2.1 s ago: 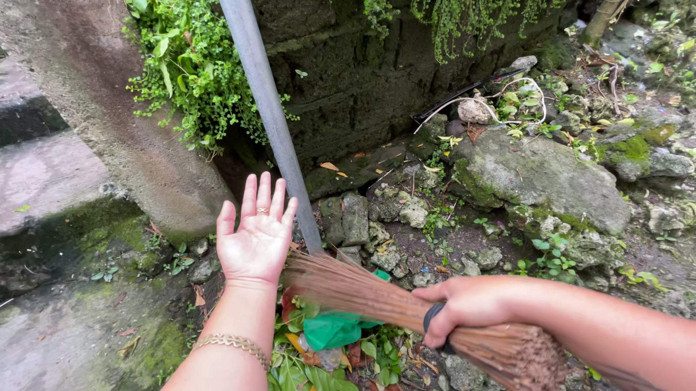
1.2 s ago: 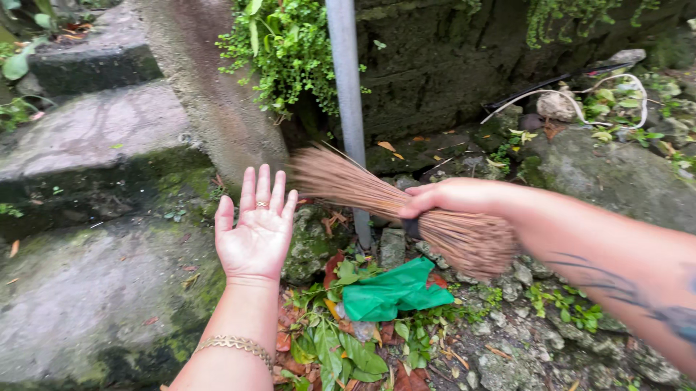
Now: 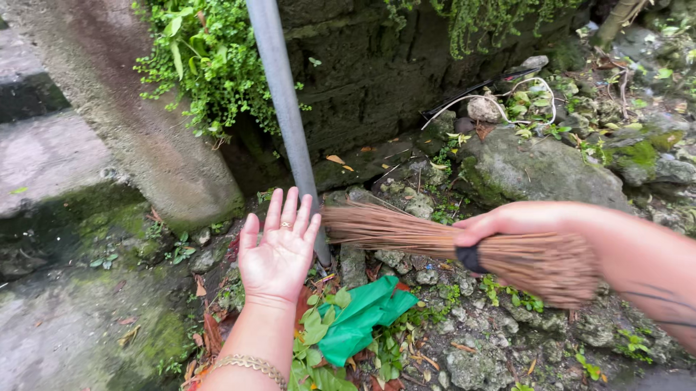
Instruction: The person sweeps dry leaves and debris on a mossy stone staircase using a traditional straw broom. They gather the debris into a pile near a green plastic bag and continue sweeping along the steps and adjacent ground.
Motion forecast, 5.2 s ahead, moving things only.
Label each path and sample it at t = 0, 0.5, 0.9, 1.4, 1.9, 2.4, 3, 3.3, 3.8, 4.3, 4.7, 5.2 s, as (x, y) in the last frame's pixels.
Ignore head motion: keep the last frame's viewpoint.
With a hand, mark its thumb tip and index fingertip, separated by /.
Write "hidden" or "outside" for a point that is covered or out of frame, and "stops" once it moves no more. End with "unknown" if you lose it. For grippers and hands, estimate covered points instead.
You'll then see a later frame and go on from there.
straw broom: (457, 248) (452, 330) (370, 289) (399, 314) (439, 350) outside outside outside outside outside outside outside
pile of green and brown leaves: (326, 353) (307, 383) outside outside outside outside outside outside outside stops
left hand: (252, 213)/(279, 186) (228, 235)/(261, 205) (153, 265)/(194, 226) (204, 269)/(237, 230) (217, 308)/(251, 265) outside/(11, 340) outside outside outside outside outside outside
right hand: (465, 243)/(458, 252) (454, 354)/(438, 300) (375, 256)/(373, 301) (414, 284)/(381, 327) (449, 306)/(418, 360) outside outside outside outside outside outside outside

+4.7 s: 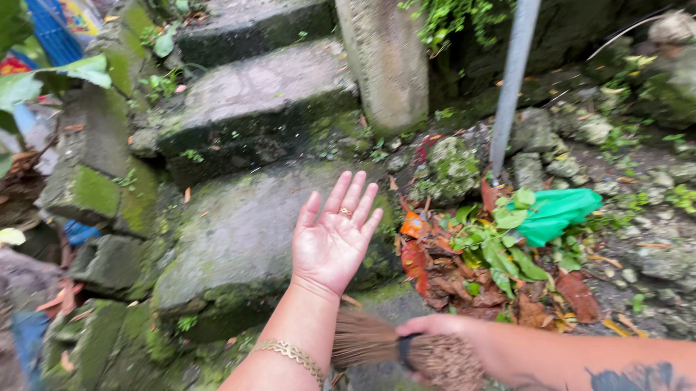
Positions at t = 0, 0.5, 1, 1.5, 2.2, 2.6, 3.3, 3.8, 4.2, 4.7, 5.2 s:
straw broom: (402, 348) (499, 250) (495, 257) (503, 231) (511, 241) (513, 241) (527, 248) (535, 250) (544, 250) (554, 255) (597, 278)
left hand: (315, 193)/(349, 171) (300, 210)/(333, 186) (332, 200)/(367, 179) (327, 202)/(360, 178) (326, 200)/(360, 175) (326, 199)/(362, 174) (328, 198)/(362, 173) (335, 197)/(368, 173) (337, 196)/(372, 171) (340, 193)/(377, 169) (362, 196)/(400, 173)
right hand: (432, 339)/(410, 340) (511, 236)/(496, 256) (520, 237)/(479, 259) (541, 209)/(472, 236) (536, 221)/(480, 237) (525, 228)/(476, 237) (536, 243)/(492, 241) (548, 242)/(514, 234) (554, 244)/(505, 240) (562, 254)/(510, 249) (619, 276)/(543, 274)

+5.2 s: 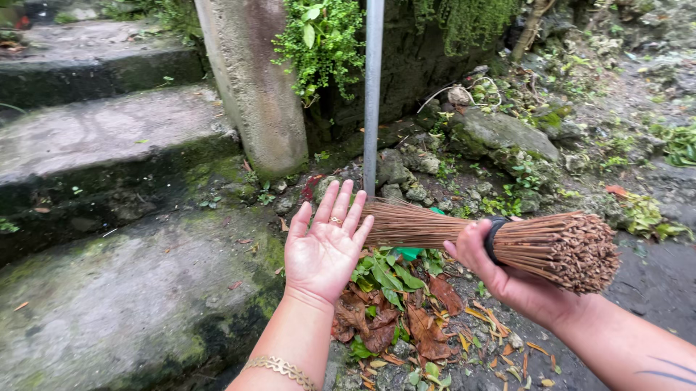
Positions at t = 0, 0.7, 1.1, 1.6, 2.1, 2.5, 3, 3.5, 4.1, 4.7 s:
straw broom: (489, 238) (533, 256) (555, 254) (540, 254) (536, 261) (525, 266) (522, 263) (517, 266) (511, 256) (490, 270)
left hand: (307, 203)/(336, 179) (351, 198)/(379, 177) (366, 200)/(393, 179) (359, 200)/(383, 180) (359, 201)/(385, 181) (358, 200)/(385, 180) (357, 199)/(383, 179) (355, 198)/(381, 179) (358, 193)/(383, 176) (360, 186)/(384, 173)
right hand: (502, 231)/(454, 246) (563, 243)/(484, 264) (590, 240)/(505, 261) (567, 231)/(490, 260) (559, 243)/(499, 263) (549, 251)/(485, 272) (548, 248)/(486, 262) (542, 252)/(486, 268) (530, 242)/(482, 253) (494, 250)/(473, 280)

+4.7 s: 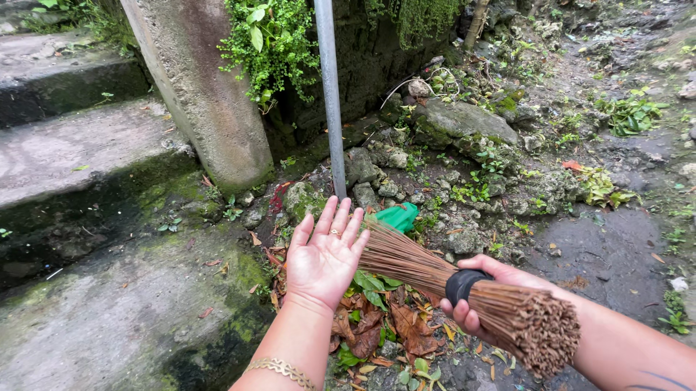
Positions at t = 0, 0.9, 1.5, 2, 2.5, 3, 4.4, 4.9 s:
straw broom: (459, 287) (395, 193) (359, 186) (341, 231) (301, 233) (359, 255) hidden (525, 372)
pile of green and brown leaves: (378, 310) (378, 310) (378, 310) (351, 240) (346, 235) (345, 239) (401, 217) (386, 244)
orange snack wrapper: (290, 268) (290, 268) (290, 268) (294, 253) (300, 235) (306, 242) (355, 217) (355, 217)
left hand: (309, 215)/(336, 195) (319, 198)/(331, 185) (291, 190)/(301, 179) (239, 202)/(252, 189) (196, 212)/(211, 189) (218, 216)/(233, 195) (459, 209)/(484, 205) (451, 188)/(471, 182)
right hand: (461, 265)/(443, 300) (385, 191)/(394, 202) (360, 185)/(346, 179) (330, 224)/(338, 240) (289, 215)/(292, 235) (353, 244)/(356, 264) unknown

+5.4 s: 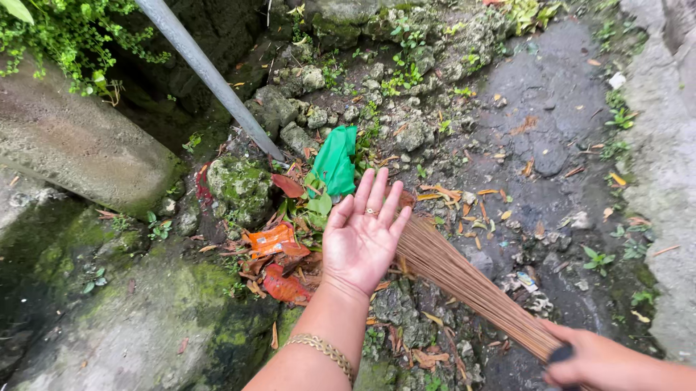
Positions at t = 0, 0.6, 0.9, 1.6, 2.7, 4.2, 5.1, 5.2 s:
straw broom: (489, 302) (465, 288) (500, 327) (469, 235) (529, 180) (473, 155) (407, 133) (407, 143)
pile of green and brown leaves: (315, 239) (301, 236) (332, 215) (332, 215) (332, 215) (367, 184) (357, 160) (357, 159)
left hand: (351, 197)/(371, 168) (329, 202)/(351, 173) (307, 192)/(327, 165) (281, 197)/(298, 171) (351, 126)/(366, 108) (323, 120)/(331, 105) (294, 139)/(301, 125) (294, 140)/(301, 127)
right hand: (543, 374)/(537, 331) (518, 366)/(515, 323) (486, 319)/(486, 324) (433, 245)/(437, 240) (533, 175)/(538, 187) (471, 146)/(475, 160) (397, 131)/(403, 144) (405, 135)/(412, 148)

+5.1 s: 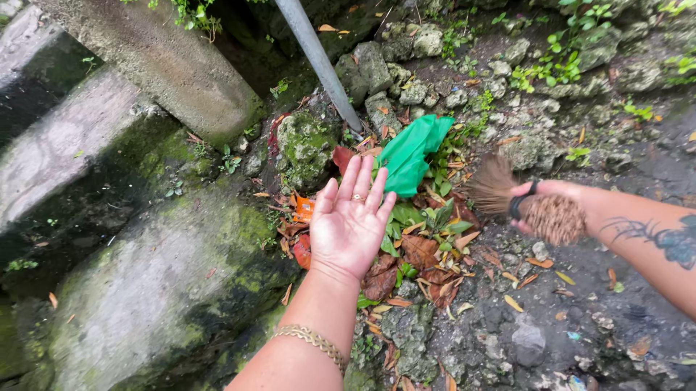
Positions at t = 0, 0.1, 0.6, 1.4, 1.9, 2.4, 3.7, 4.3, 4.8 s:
straw broom: (522, 204) (513, 218) (582, 287) (573, 345) (524, 377) outside outside outside outside
pile of green and brown leaves: (408, 239) (408, 239) (428, 252) (390, 271) (330, 298) (201, 383) (219, 383) outside outside
left hand: (333, 181)/(358, 157) (333, 182)/(357, 158) (369, 187)/(396, 162) (341, 200)/(373, 175) (262, 243)/(297, 215) (113, 331)/(153, 292) (60, 382)/(102, 341) (30, 364)/(68, 322) outside/(38, 331)
right hand: (508, 194)/(508, 215) (517, 207)/(518, 229) (593, 265)/(582, 276) (588, 341)/(577, 360) (537, 379)/outside outside outside outside outside

